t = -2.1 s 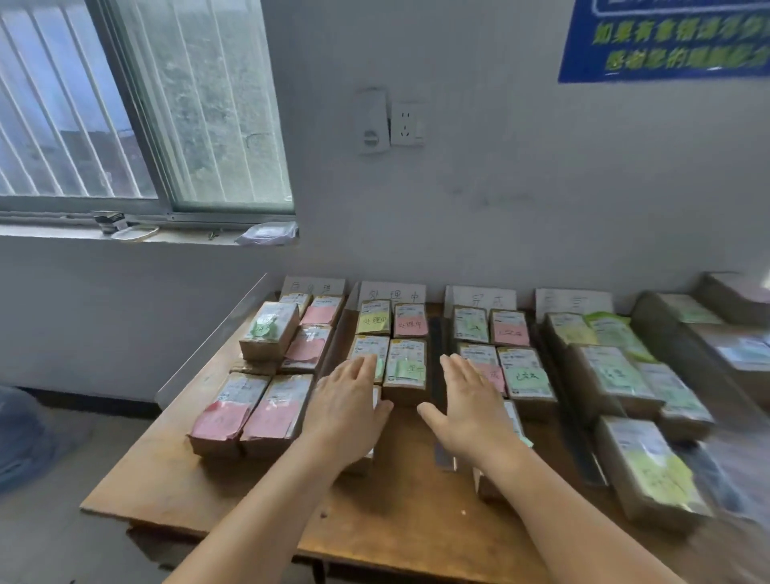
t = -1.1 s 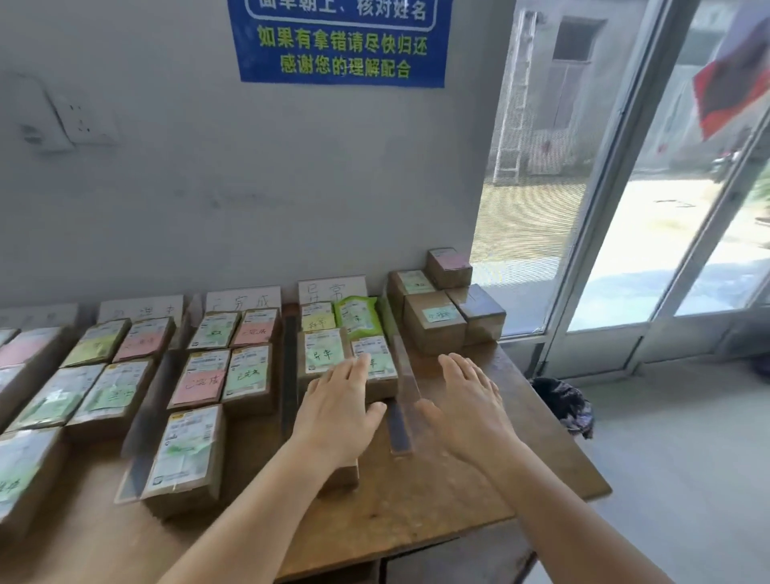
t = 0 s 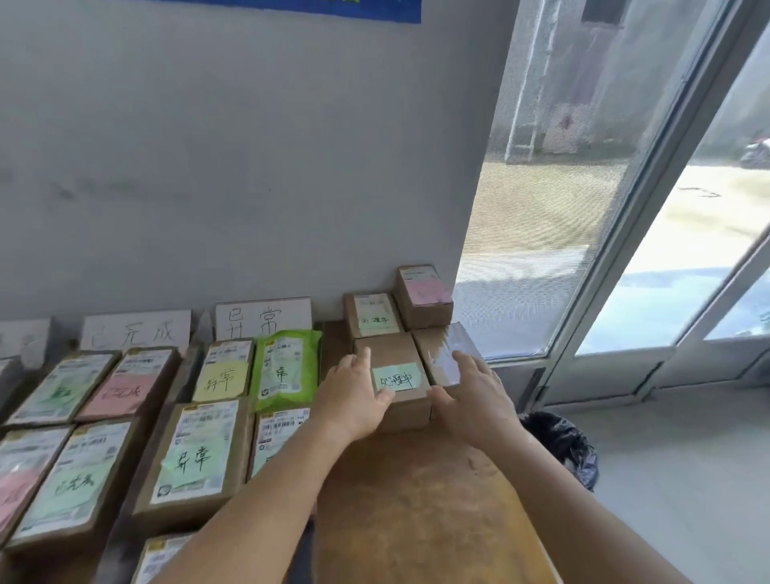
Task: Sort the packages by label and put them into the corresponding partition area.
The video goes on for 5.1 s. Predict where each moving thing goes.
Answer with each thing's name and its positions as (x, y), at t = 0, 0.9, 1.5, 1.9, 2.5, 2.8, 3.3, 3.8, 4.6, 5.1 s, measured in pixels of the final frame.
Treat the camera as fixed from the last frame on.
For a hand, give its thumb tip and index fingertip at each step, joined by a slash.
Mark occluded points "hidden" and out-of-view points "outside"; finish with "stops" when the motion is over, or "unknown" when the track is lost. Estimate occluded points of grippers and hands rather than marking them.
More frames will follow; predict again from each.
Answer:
large brown box with green note: (395, 377) (393, 372) (380, 372) (374, 381) (356, 359) (233, 430) outside outside outside outside
small box with pink note: (423, 295) (423, 288) (425, 294) (429, 319) (439, 293) (374, 348) (253, 582) outside outside outside
left hand: (391, 382)/(362, 339) (432, 385)/(361, 357) (420, 394)/(349, 361) (417, 404)/(348, 376) (406, 417)/(326, 368) (278, 546)/(165, 466) outside outside outside outside
right hand: (429, 381)/(457, 344) (407, 317)/(420, 295) (421, 309)/(436, 300) (429, 343)/(457, 311) (425, 356)/(472, 308) (333, 453)/(410, 377) outside outside outside outside

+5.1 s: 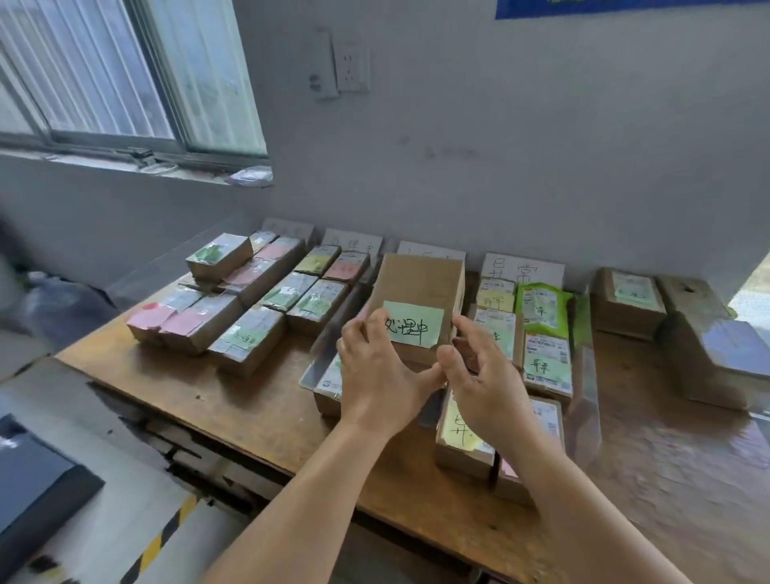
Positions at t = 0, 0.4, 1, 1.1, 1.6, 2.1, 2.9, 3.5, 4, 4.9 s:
large brown box with green note: (416, 307) (302, 288) (298, 347) (299, 348) (303, 344) (284, 347) stops
taped box with yellow note: (728, 361) (728, 361) (728, 361) (728, 361) (728, 361) (728, 361) (728, 361) (728, 361) (728, 361) (700, 347)
left hand: (450, 356)/(384, 305) (304, 323)/(251, 282) (278, 360)/(248, 327) (280, 361)/(253, 329) (273, 363)/(265, 330) (319, 345)/(310, 294) (599, 445)/(579, 368) (713, 371)/(690, 315) (744, 381)/(718, 336) (715, 352)/(669, 346)
right hand: (438, 343)/(450, 307) (289, 314)/(308, 275) (269, 359)/(273, 353) (268, 368)/(271, 358) (277, 365)/(281, 341) (327, 355)/(346, 312) (626, 464)/(653, 405) (738, 399)/outside (761, 383)/outside (735, 369)/(706, 351)

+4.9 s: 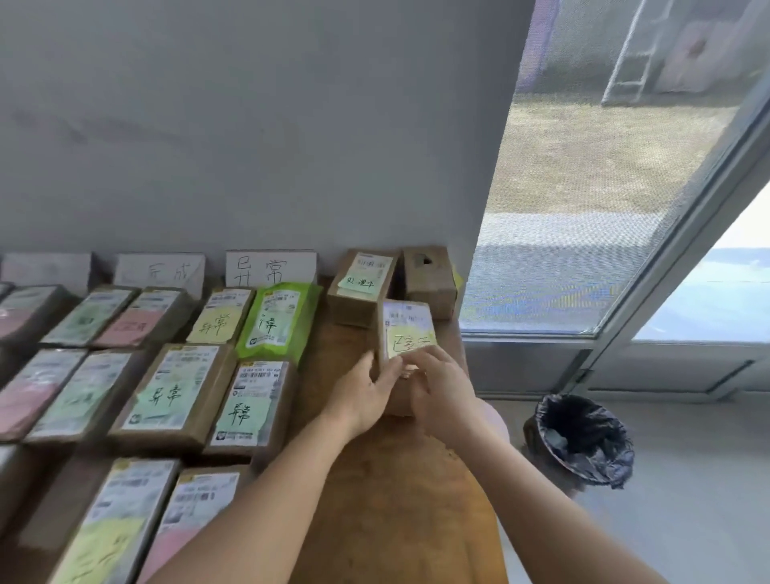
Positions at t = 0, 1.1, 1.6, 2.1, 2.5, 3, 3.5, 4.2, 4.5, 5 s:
taped box with yellow note: (407, 341) (370, 352) (370, 352) (370, 352) (370, 352) (369, 349) (368, 337) (159, 287) outside outside
box with hole and yellow note: (430, 278) (430, 278) (433, 275) (452, 318) (445, 328) (433, 337) (427, 320) (283, 263) (5, 347) outside
left hand: (400, 356)/(379, 346) (438, 293)/(418, 262) (441, 302)/(429, 291) (480, 371)/(450, 328) (441, 381)/(431, 335) (377, 356)/(336, 333) (378, 358)/(343, 339) (213, 379)/(73, 306) outside outside
right hand: (418, 371)/(398, 353) (443, 301)/(471, 274) (455, 307)/(448, 286) (493, 348)/(476, 319) (475, 372)/(445, 351) (441, 342)/(457, 334) (438, 342)/(444, 318) (296, 321)/(315, 255) outside/(40, 338) outside

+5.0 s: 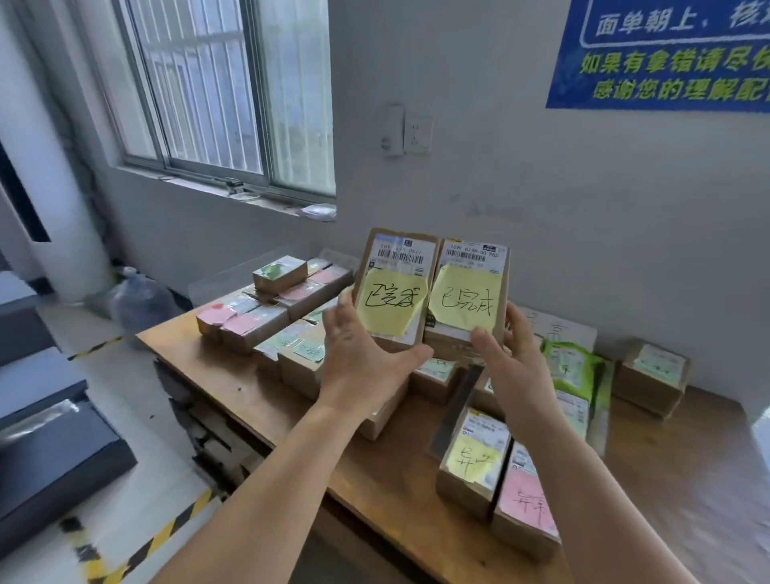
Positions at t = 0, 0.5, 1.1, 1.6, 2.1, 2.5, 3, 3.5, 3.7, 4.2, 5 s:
taped box with yellow note: (395, 290) (398, 309) (418, 399) (417, 403) (413, 397) stops
box with hole and yellow note: (467, 297) (456, 303) (483, 314) (467, 310) (432, 314) (428, 325) stops
left hand: (431, 349)/(352, 280) (419, 330)/(367, 298) (431, 421)/(390, 372) (434, 372)/(398, 339) (420, 307)/(421, 313) (415, 320)/(416, 321) (432, 329)/(433, 301) (501, 366)/(506, 329) (549, 378)/(555, 339) (676, 395)/(669, 357) (675, 389)/(658, 375)
right hand: (474, 328)/(490, 296) (468, 308)/(481, 300) (488, 314)/(506, 314) (473, 308)/(490, 310) (443, 315)/(441, 322) (434, 327)/(439, 331) (445, 337)/(473, 316) (526, 388)/(565, 362) (586, 404)/(628, 380) (702, 419)/(731, 394) (690, 394)/(695, 395)

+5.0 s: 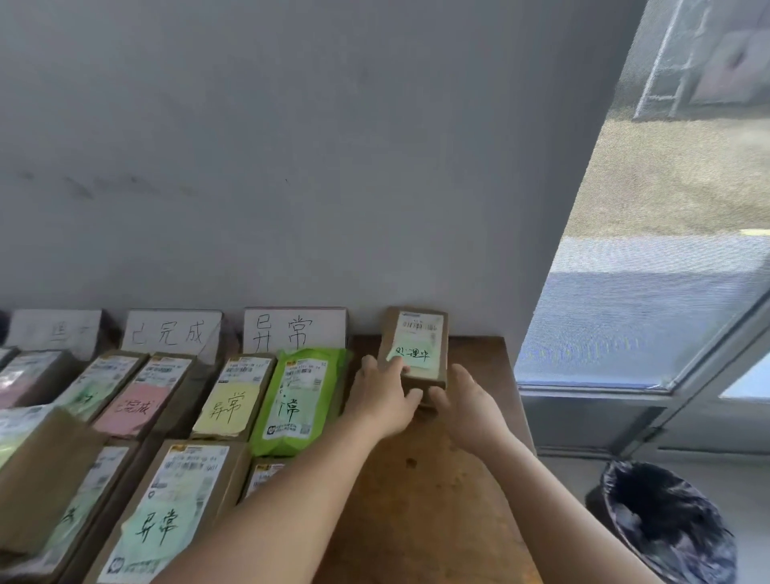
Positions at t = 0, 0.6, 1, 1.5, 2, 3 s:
small box with green note: (414, 348) (429, 333) (335, 334) outside hidden outside
left hand: (419, 386)/(404, 365) (411, 373)/(389, 351) (310, 401)/(269, 377) outside unknown
right hand: (434, 388)/(443, 380) (449, 378)/(465, 370) (358, 405)/(382, 394) outside unknown

